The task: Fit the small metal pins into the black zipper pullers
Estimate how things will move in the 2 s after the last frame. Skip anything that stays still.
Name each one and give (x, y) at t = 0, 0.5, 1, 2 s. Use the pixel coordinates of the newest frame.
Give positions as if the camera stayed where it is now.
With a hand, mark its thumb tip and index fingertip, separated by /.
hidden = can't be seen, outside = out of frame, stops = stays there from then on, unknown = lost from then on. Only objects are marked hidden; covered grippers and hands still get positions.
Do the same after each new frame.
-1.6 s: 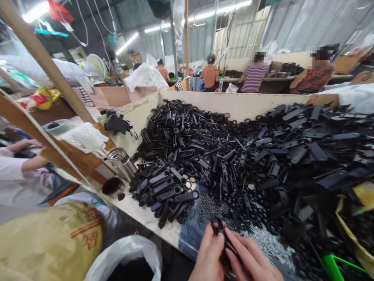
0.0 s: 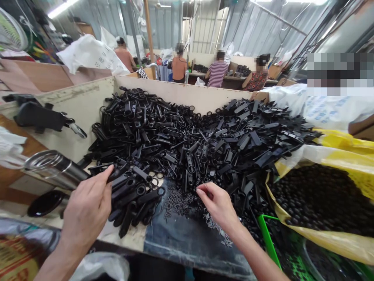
black plastic zipper puller with ring end: hidden hidden (187, 208) (191, 233)
left hand: (115, 186)/(116, 168) (144, 183)/(143, 172) (193, 193)/(190, 191) (194, 218)/(200, 220)
right hand: (196, 191)/(195, 194) (194, 188)/(196, 199) (215, 165)/(214, 166) (205, 222)/(196, 209)

